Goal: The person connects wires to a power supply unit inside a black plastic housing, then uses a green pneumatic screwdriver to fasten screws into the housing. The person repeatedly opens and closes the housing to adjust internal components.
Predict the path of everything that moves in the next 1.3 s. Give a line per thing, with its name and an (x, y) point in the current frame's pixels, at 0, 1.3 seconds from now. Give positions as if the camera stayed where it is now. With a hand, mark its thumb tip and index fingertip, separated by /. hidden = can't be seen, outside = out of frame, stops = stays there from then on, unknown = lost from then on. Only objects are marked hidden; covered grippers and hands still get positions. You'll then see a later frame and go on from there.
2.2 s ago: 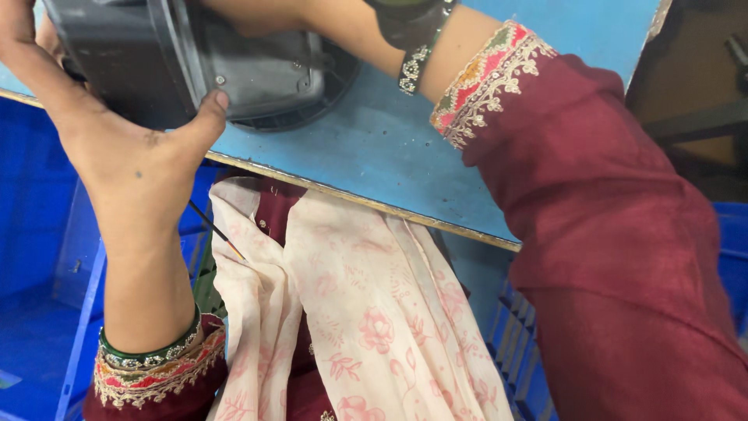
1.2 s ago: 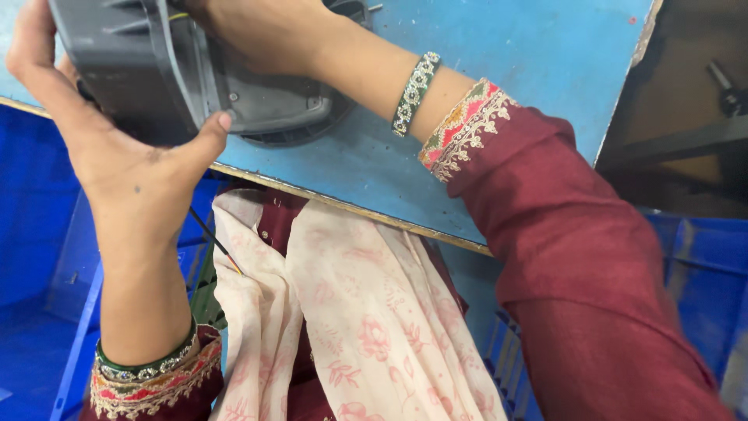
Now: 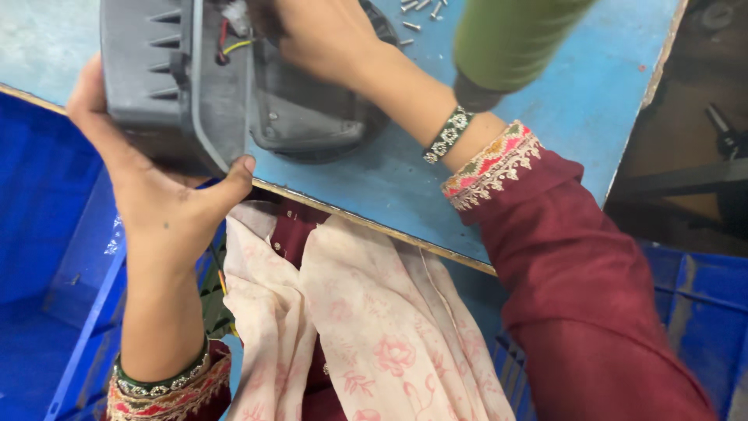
dark grey ribbed housing cover: (169, 76) (156, 53)
left hand: (251, 161)/(115, 82) (243, 146)/(97, 53)

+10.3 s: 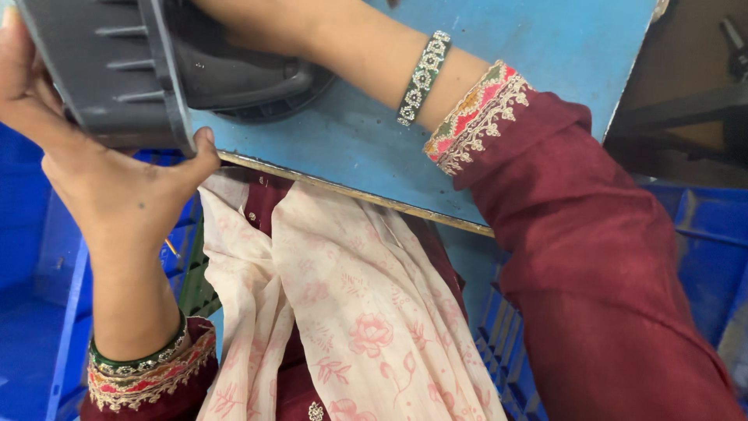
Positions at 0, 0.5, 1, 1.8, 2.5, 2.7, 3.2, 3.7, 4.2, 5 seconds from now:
dark grey ribbed housing cover: (107, 64) (108, 61) outside stops
left hand: (191, 142)/(44, 69) (225, 150)/(36, 65) (191, 182)/outside (313, 152)/(250, 82) (293, 219)/(290, 178) (345, 165)/(255, 80) (336, 103)/outside (347, 100)/outside (347, 103)/(222, 17) (344, 98)/outside

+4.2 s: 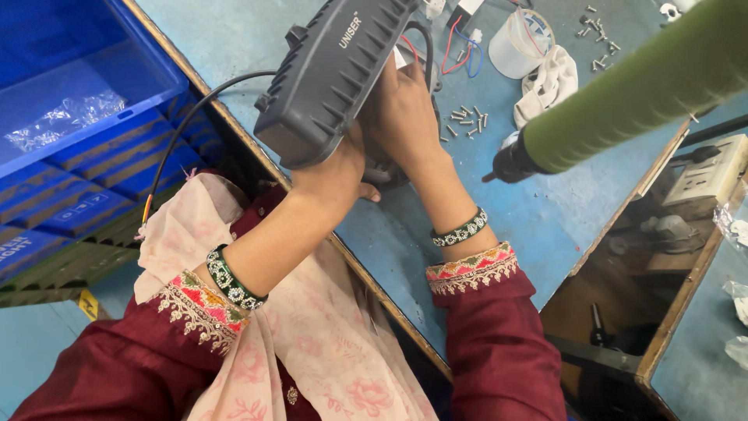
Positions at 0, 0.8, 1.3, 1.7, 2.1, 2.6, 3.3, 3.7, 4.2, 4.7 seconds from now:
green pneumatic screwdriver: (637, 94) (637, 94) (455, 15) (441, 10) (448, 18) (462, 18) outside (718, 189) stops
left hand: (372, 205)/(338, 107) (374, 201)/(341, 88) (363, 203)/(337, 89) (365, 204)/(339, 94) (362, 204)/(337, 94) (362, 204)/(338, 93) (367, 202)/(343, 90) (368, 202)/(345, 92) (366, 203)/(347, 98) (370, 202)/(347, 103)
right hand: (369, 102)/(386, 41) (595, 226)/(717, 171) (514, 15)/outside (480, 12)/outside (475, 14)/outside (476, 16)/outside outside (374, 101)/(373, 80) (360, 111)/(356, 94) (355, 108)/(355, 94)

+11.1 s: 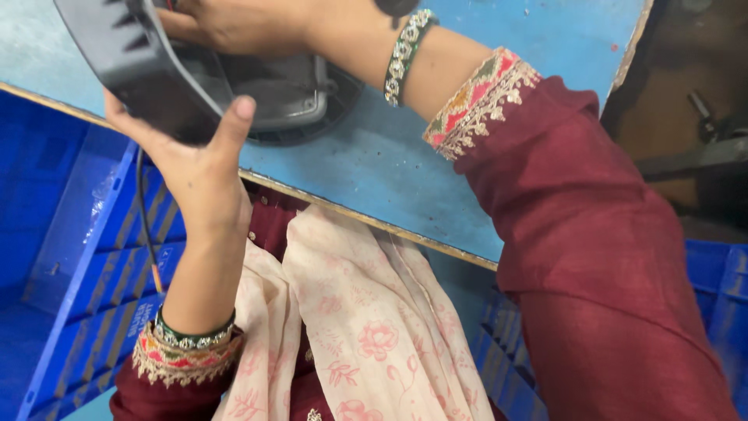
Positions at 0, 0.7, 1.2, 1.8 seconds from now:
dark grey ribbed housing cover: (146, 58) (148, 49) (155, 29) (149, 12)
left hand: (250, 106)/(123, 78) (255, 126)/(137, 87) (269, 120)/(144, 86) (195, 160)/outside
right hand: (198, 28)/(150, 0) (207, 27)/outside (226, 23)/(205, 0) (223, 32)/(187, 6)

